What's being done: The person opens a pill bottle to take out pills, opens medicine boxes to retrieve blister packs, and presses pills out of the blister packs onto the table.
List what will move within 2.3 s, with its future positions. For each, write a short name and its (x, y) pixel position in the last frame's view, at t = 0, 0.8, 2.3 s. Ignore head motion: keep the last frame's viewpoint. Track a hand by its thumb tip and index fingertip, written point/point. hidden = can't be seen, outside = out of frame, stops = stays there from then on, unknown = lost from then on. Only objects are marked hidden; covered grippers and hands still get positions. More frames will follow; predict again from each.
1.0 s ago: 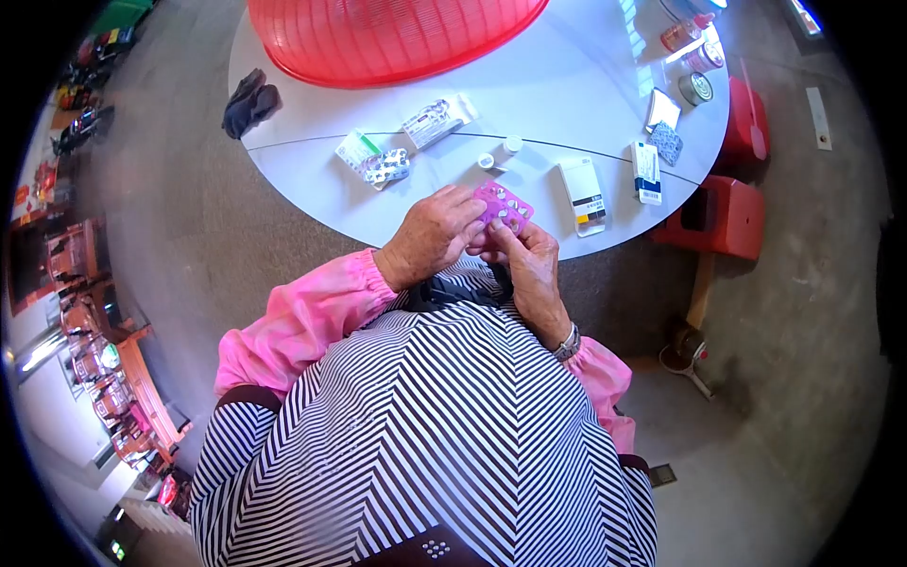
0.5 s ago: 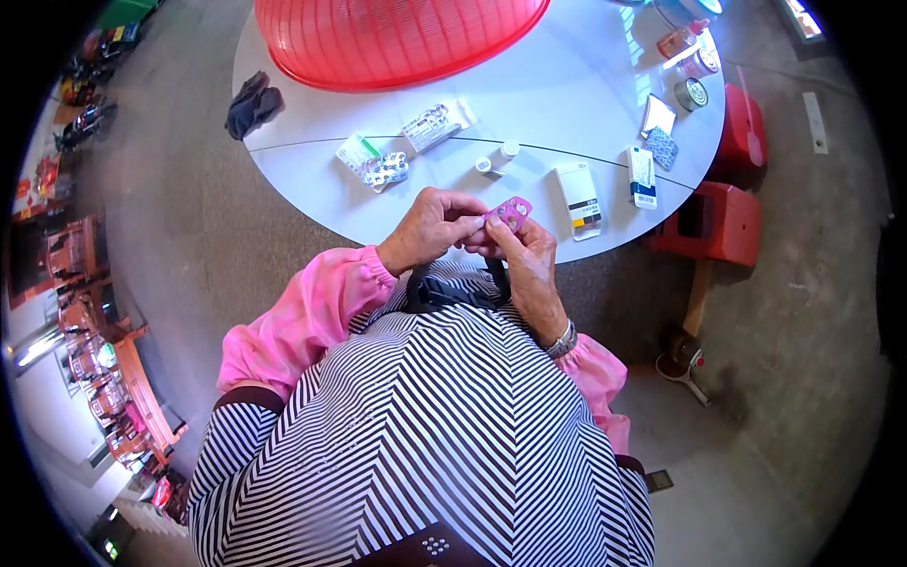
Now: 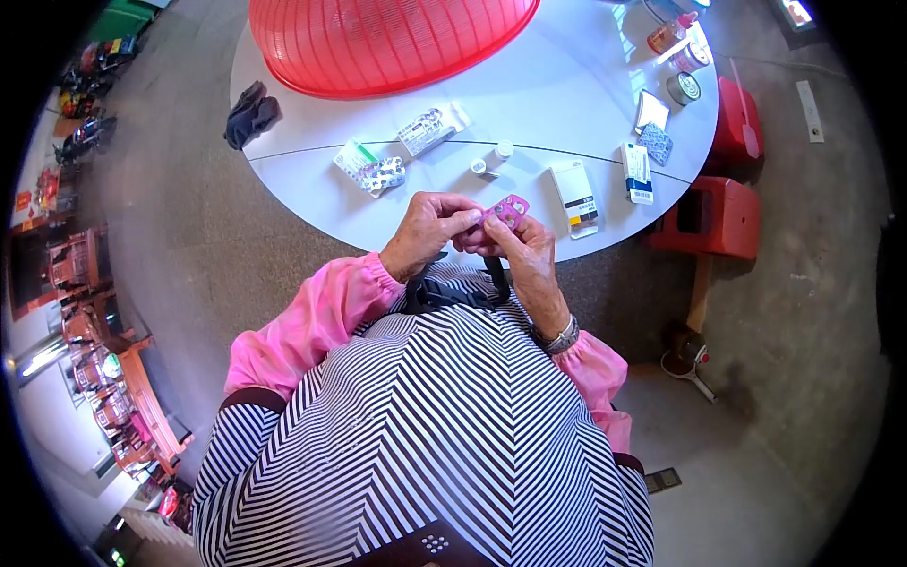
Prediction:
pink blister pack: (503, 214) (539, 212) (391, 209)
left hand: (476, 215)/(484, 218) (412, 210)/(420, 213) (288, 227)/(297, 223)
right hand: (494, 218)/(480, 223) (541, 221)/(529, 226) (296, 234)/(296, 232)

